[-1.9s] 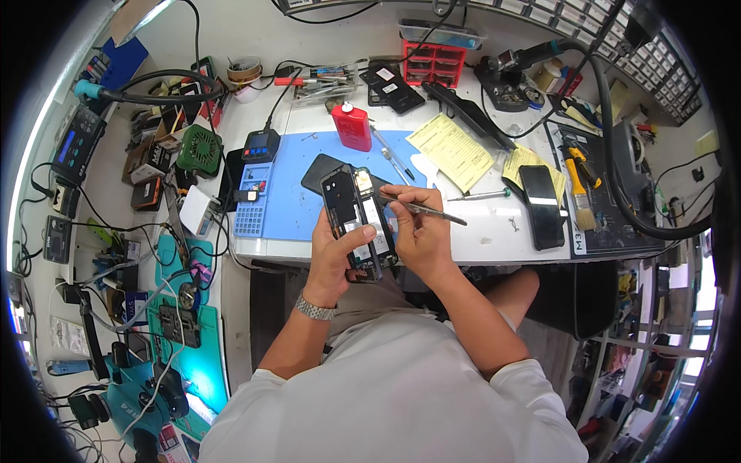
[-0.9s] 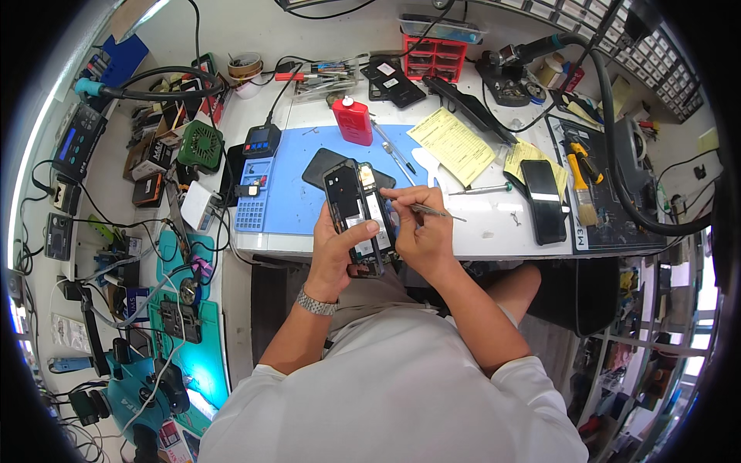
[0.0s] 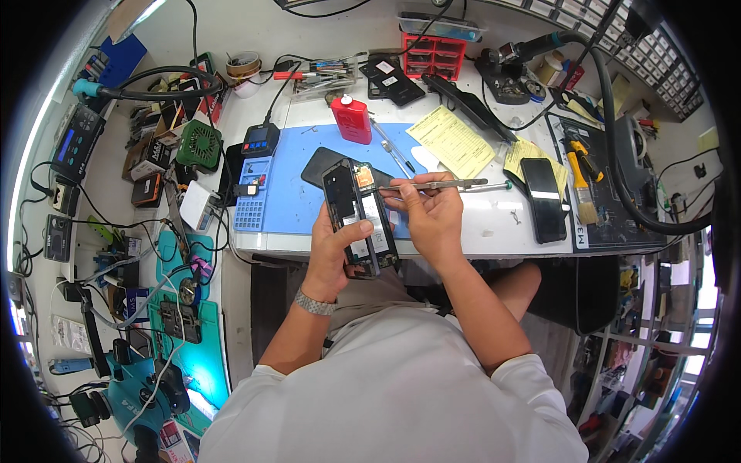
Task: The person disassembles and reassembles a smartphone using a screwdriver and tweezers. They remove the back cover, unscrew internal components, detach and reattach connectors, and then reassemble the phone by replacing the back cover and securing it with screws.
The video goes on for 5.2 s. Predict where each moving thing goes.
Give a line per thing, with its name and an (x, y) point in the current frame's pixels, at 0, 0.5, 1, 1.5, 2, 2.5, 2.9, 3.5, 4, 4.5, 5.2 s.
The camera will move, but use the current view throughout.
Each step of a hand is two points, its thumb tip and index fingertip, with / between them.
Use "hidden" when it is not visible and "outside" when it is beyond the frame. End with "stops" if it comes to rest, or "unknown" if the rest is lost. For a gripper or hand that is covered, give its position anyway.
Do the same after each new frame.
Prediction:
opened black smartphone with midframe: (358, 216) (356, 216) (352, 214) (345, 210) (334, 206) (338, 207) (341, 209) (335, 204) stops
metal tweezers: (433, 185) (432, 186) (432, 203) (434, 207) (436, 211) (418, 212) (405, 203) (406, 202) (408, 205) (405, 211) (397, 214)
left hand: (369, 223)/(364, 192) (363, 221)/(366, 191) (358, 212)/(361, 190) (346, 207)/(349, 186) (336, 200)/(337, 179) (349, 204)/(341, 181) (358, 214)/(345, 184) (344, 208)/(339, 176) (355, 211)/(336, 182) (352, 213)/(336, 180) (334, 204)/(337, 182)
right hand: (403, 185)/(413, 178) (404, 185)/(414, 179) (400, 205)/(410, 197) (402, 209)/(413, 201) (402, 214)/(414, 205) (394, 223)/(394, 219) (384, 227)/(384, 230) (385, 224)/(385, 226) (384, 220)/(388, 217) (385, 233)/(392, 229) (384, 239)/(392, 232)

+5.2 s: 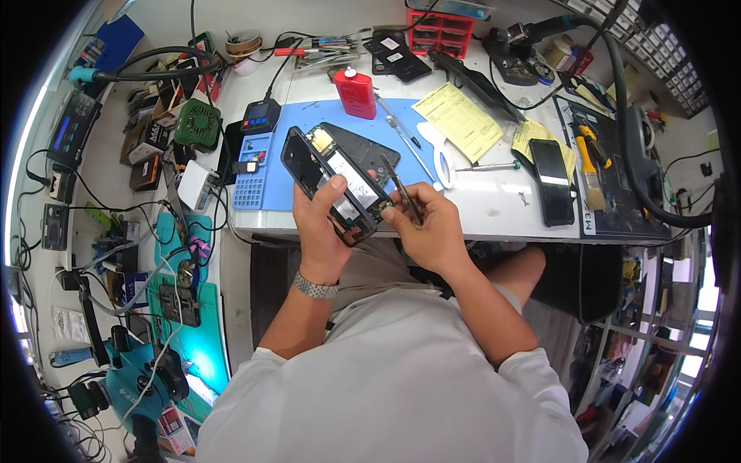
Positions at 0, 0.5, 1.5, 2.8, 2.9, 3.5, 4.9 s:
opened black smartphone with midframe: (337, 182) (338, 181) (346, 186) (326, 191) (326, 191) (313, 168) (398, 182)
metal tweezers: (402, 191) (405, 192) (412, 195) (423, 199) (423, 199) (422, 145) (461, 142)
left hand: (337, 178)/(340, 157) (331, 171)/(346, 155) (298, 180)/(334, 158) (280, 192)/(306, 170) (279, 192)/(306, 170) (286, 171)/(295, 160) (397, 193)/(397, 168)
right hand: (388, 217)/(397, 210) (403, 228)/(379, 209) (397, 203)/(402, 203) (380, 217)/(382, 215) (380, 217)/(383, 216) (431, 162)/(432, 161) (404, 180)/(405, 170)

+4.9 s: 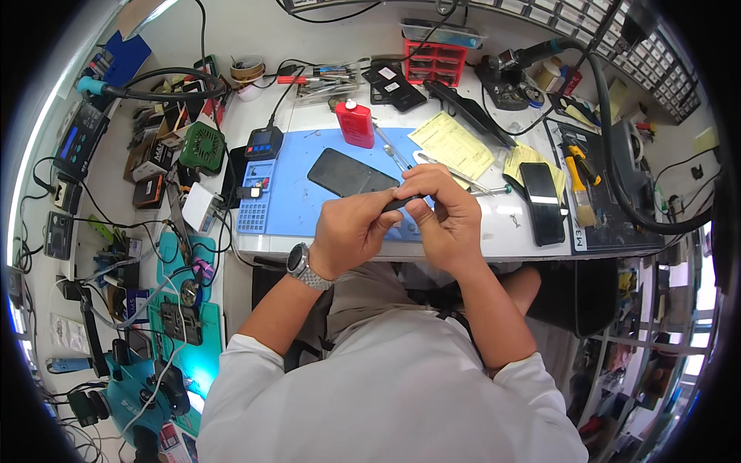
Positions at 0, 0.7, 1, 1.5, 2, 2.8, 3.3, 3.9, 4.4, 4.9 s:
opened black smartphone with midframe: (396, 205) (387, 202) (386, 199) (382, 199) (379, 192) (344, 197) (346, 195) (369, 177) (378, 231) (377, 249)
left hand: (395, 215)/(394, 191) (381, 205)/(390, 185) (373, 209)/(384, 188) (366, 214)/(372, 189) (333, 175)/(360, 172) (344, 192)/(334, 172) (365, 198)/(354, 173) (375, 173)/(354, 149) (392, 203)/(408, 196) (389, 222)/(409, 214)
right hand: (401, 202)/(402, 193) (397, 194)/(404, 186) (397, 193)/(404, 185) (399, 190)/(406, 180) (377, 213)/(377, 208) (366, 201)/(367, 185) (377, 200)/(379, 194) (383, 184)/(387, 176) (403, 217)/(396, 199) (410, 219)/(399, 204)

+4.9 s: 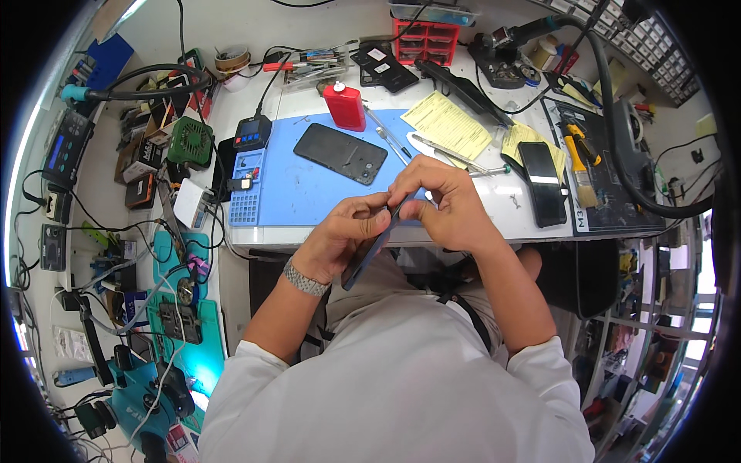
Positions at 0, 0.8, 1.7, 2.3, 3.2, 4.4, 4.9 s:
opened black smartphone with midframe: (373, 241) (378, 208) (365, 201) (360, 216) (363, 198) (356, 193) (386, 189)
left hand: (384, 212)/(405, 203) (384, 197)/(365, 172) (391, 217)/(355, 155) (355, 191)/(390, 210) (352, 207)/(334, 180) (346, 197)/(343, 186) (363, 198)/(370, 182)
right hand: (406, 209)/(394, 193) (402, 193)/(398, 187) (393, 170)/(387, 160) (404, 181)/(409, 164) (403, 197)/(410, 180) (358, 198)/(373, 185) (400, 195)/(395, 181)

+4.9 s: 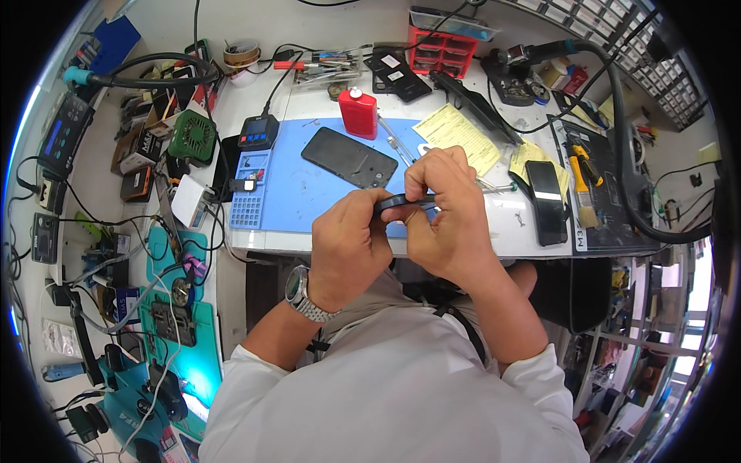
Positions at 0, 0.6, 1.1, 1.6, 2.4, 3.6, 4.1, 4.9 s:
opened black smartphone with midframe: (401, 204) (394, 194) (360, 203) (367, 201) (368, 203) (379, 205) stops
metal tweezers: (482, 183) (482, 183) (482, 183) (482, 183) (482, 183) (480, 155) (470, 165) (465, 163)
left hand: (375, 211)/(385, 195) (388, 200)/(393, 179) (345, 208)/(330, 188) (350, 204)/(337, 192) (345, 204)/(335, 198) (339, 218)/(339, 209) stops
right hand: (413, 210)/(412, 197) (409, 201)/(405, 179) (399, 197)/(404, 180) (409, 198)/(403, 180) (408, 201)/(405, 187) (458, 156)/(467, 150) (435, 175)/(447, 164) (430, 179)/(437, 168)

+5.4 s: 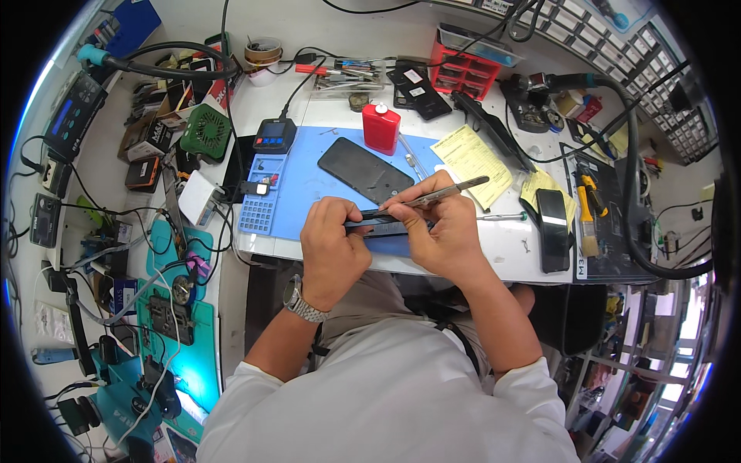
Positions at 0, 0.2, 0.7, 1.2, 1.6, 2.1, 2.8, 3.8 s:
metal tweezers: (434, 197) (426, 197) (423, 195) (424, 197) (433, 195) (442, 197) (464, 198) (487, 197)
right hand: (396, 208)/(405, 200) (387, 209)/(397, 203) (387, 207)/(396, 201) (386, 206)/(397, 199) (395, 204)/(403, 199) (402, 205)/(413, 199) (417, 203)/(432, 200) (449, 198)/(460, 193)

